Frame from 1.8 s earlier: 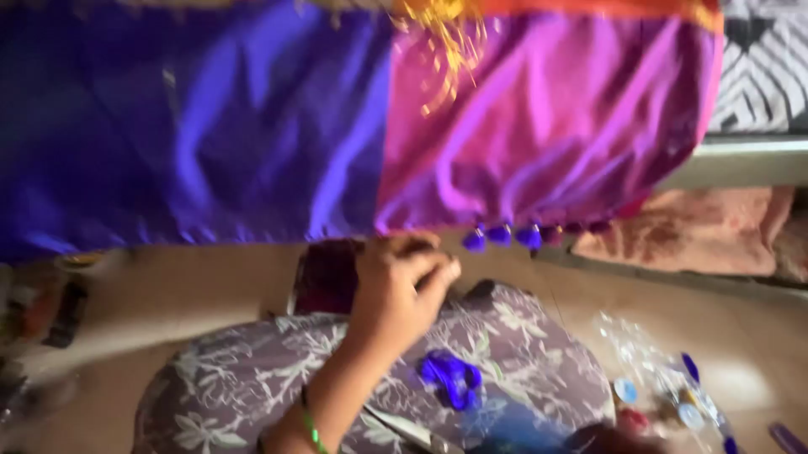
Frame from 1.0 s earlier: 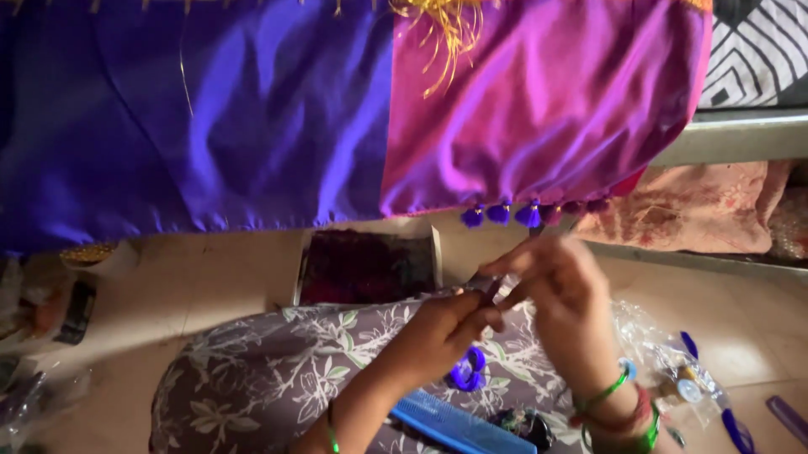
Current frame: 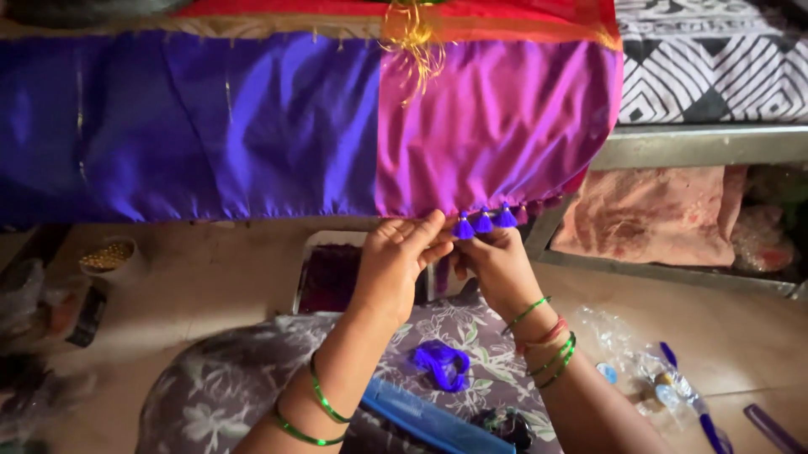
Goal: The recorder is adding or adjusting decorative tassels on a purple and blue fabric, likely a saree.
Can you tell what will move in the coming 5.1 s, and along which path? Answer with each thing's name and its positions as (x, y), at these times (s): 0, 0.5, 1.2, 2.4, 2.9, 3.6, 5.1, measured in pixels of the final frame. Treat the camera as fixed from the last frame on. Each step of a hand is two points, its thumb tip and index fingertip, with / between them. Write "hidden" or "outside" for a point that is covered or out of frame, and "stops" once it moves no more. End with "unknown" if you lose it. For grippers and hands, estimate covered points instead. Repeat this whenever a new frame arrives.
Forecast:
purple, blue and red silk saree: (376, 120) (380, 133) (374, 131) (379, 133) (381, 137) (383, 143) (384, 145)
magenta silk thread bundle: (444, 271) (447, 277) (434, 284) (428, 273) (427, 257) (468, 192) (443, 263)
left hand: (432, 214)/(441, 220) (427, 228)/(428, 234) (421, 231)/(420, 230) (436, 237)/(441, 245) (428, 221)/(438, 233) (430, 222)/(445, 224) (434, 230)/(441, 225)
right hand: (458, 235)/(453, 237) (452, 243)/(447, 248) (445, 248)/(441, 246) (479, 224)/(481, 204) (460, 213)/(464, 207) (548, 124)/(562, 126) (451, 276)/(451, 262)

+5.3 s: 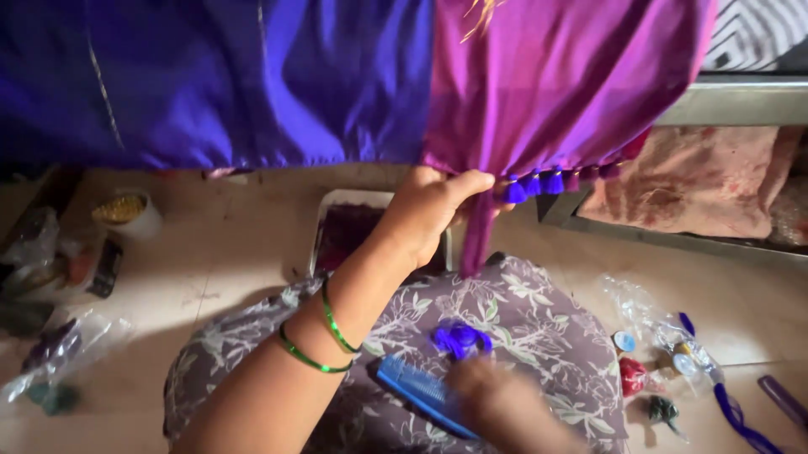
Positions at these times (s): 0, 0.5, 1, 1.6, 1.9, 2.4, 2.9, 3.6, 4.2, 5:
purple, blue and red silk saree: (429, 76) (435, 50) (434, 57) (432, 62) (425, 63) (433, 95) (416, 77) (431, 94) (443, 96) (434, 88)
magenta silk thread bundle: (477, 230) (479, 221) (483, 229) (482, 221) (498, 215) (486, 232) (476, 230) (482, 234) (484, 232) (473, 217)
blue plastic comb: (427, 395) (554, 283) (635, 184) (602, 246) hidden hidden hidden hidden hidden (446, 357)
gold thread strand: hidden hidden hidden hidden hidden hidden hidden hidden (524, 35) (513, 151)
left hand: (487, 178)/(493, 167) (496, 169)/(501, 180) (495, 178)/(497, 190) (495, 178)/(504, 190) (498, 194)/(505, 205) (472, 221)/(469, 218) (472, 198)/(483, 200) (494, 207)/(503, 214) (491, 208)/(500, 214) (463, 190)/(469, 191)
right hand: (475, 385)/(469, 369) (552, 305)/(527, 279) (574, 227)/(547, 198) (559, 291)/(533, 261) (527, 305)/(524, 287) (489, 207)/(484, 214) (495, 225)/(495, 219) (521, 79)/(523, 75) (548, 46)/(558, 40) outside

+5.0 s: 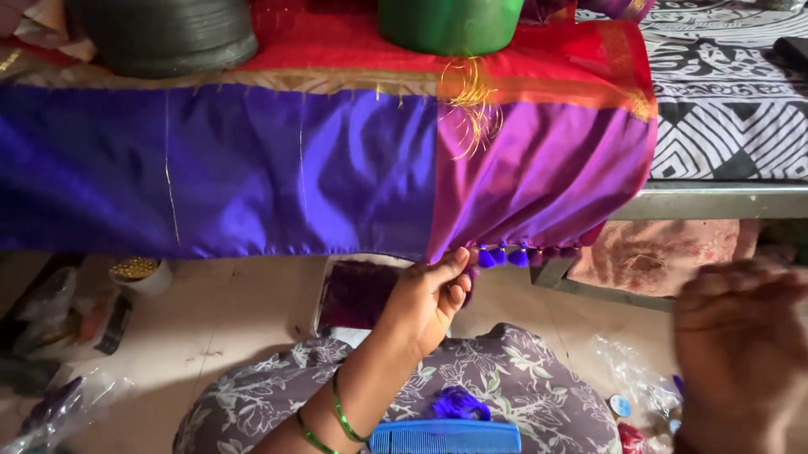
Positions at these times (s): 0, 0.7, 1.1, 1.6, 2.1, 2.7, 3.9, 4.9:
purple, blue and red silk saree: (434, 161) (432, 158) (431, 155) (434, 158) (443, 154) (450, 151) (460, 154) (451, 154)
magenta silk thread bundle: (470, 280) (485, 290) (480, 299) (467, 294) (459, 297) (464, 253) (466, 272) (466, 266)
gold thread strand: (506, 226) (500, 293) (487, 308) (473, 311) (466, 306) (460, 245) (469, 254) (484, 258)
left hand: (460, 254)/(466, 255) (477, 269)/(490, 267) (474, 265)/(486, 267) (470, 265)/(479, 270) (471, 272)/(476, 273) (462, 255)/(458, 243) (474, 272)/(469, 261) (478, 268)/(474, 263)
right hand: (780, 291)/(776, 291) (486, 329)/(496, 287) (496, 339)/(507, 306) (495, 328)/(488, 316) (492, 256)/(471, 244) (467, 233)/(467, 228) (476, 244)/(475, 239) (486, 246)/(485, 235)

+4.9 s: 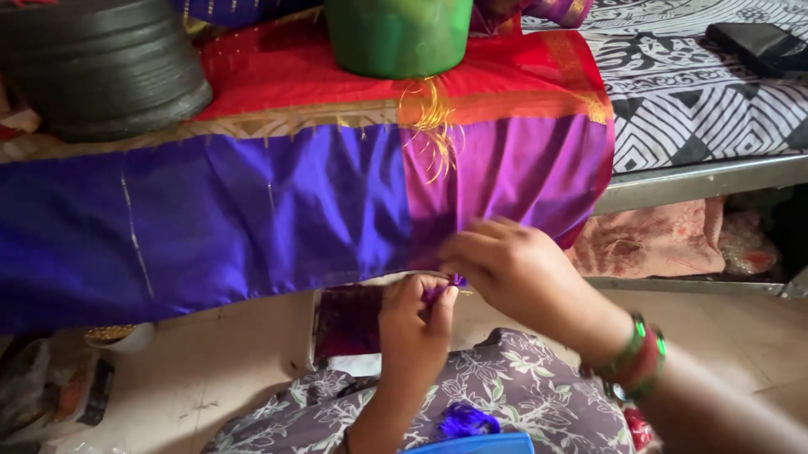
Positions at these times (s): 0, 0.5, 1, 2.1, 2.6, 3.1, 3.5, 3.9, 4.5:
purple, blue and red silk saree: (407, 183) (401, 185) (392, 189) (388, 186) (387, 187) (386, 187) (385, 183) (383, 185) (378, 186)
magenta silk thread bundle: (438, 293) (453, 299) (450, 308) (454, 324) (458, 317) (450, 299) (446, 308) stops
gold thread strand: (454, 282) (456, 289) (444, 292) (439, 290) (451, 295) (455, 297) (450, 287) (442, 293) (457, 293)
left hand: (451, 291)/(446, 286) (456, 301)/(444, 296) (428, 292)/(423, 288) (441, 299)/(442, 301) (448, 308)/(450, 308) (464, 322)/(460, 310) (427, 294)/(439, 267) (432, 287)/(422, 291) (455, 301)/(453, 293)
right hand: (454, 271)/(451, 260) (468, 287)/(462, 286) (459, 294)/(459, 296) (461, 309)/(442, 284) (467, 306)/(463, 290) (466, 310)/(465, 305) (468, 306)/(464, 299) (475, 305)/(455, 295) (477, 304)/(473, 293)

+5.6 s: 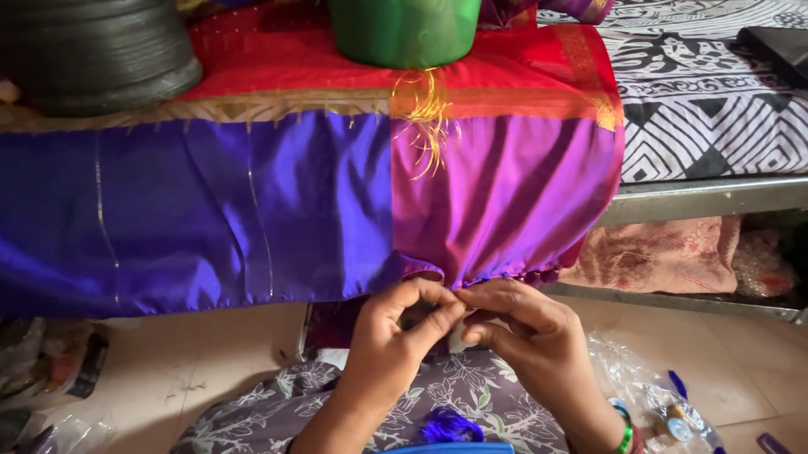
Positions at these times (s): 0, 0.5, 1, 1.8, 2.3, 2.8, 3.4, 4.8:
purple, blue and red silk saree: (391, 177) (388, 176) (383, 182) (398, 187) (378, 176) (365, 180) (378, 179) (395, 179)
magenta silk thread bundle: (453, 315) (453, 315) (442, 287) (438, 287) (436, 287) (425, 304) (425, 302) (420, 331)
black-handled scissors: hidden hidden outside hidden hidden hidden (601, 387) (534, 338)
gold thread strand: (467, 310) (458, 297) (450, 286) (457, 311) (438, 282) (419, 300) hidden hidden
left hand: (456, 309)/(454, 311) (442, 288)/(433, 293) (444, 308)/(447, 300) (443, 291)/(441, 291) (437, 298)/(433, 303) (404, 310)/(396, 313) (434, 277)/(434, 272) (428, 301)/(437, 301)
right hand: (470, 331)/(463, 298) (492, 298)/(493, 296) (458, 343)/(459, 336) unknown

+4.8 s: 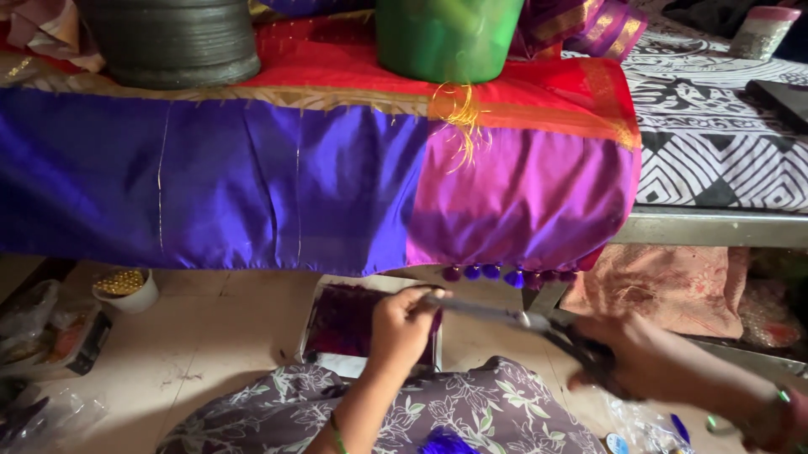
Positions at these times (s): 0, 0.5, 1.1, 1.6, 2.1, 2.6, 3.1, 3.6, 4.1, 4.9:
purple, blue and red silk saree: (420, 174) (420, 174) (434, 199) (434, 189) (431, 193) (434, 194) (433, 192) (434, 194) (429, 187) (428, 188)
magenta silk thread bundle: (432, 318) (424, 323) (463, 327) (465, 336) (468, 347) (463, 341) (443, 334) (443, 331) (447, 313) (454, 308)
left hand: (439, 295)/(447, 296) (410, 297)/(426, 297) (461, 305)/(461, 292) (449, 275)/(469, 294) (445, 301)/(452, 305) (447, 302)/(453, 306) (451, 294)/(455, 320) (457, 292)/(461, 313) (451, 283)/(466, 302) (448, 299)/(457, 300)
right hand: (565, 388)/(574, 347) outside/(522, 441) (475, 318)/(481, 310) (481, 326)/(475, 314) (464, 318)/(461, 323) (471, 316)/(462, 321) (460, 316)/(458, 315) (550, 308)/(559, 293) (482, 289)/(479, 276) (495, 350)/(487, 359)

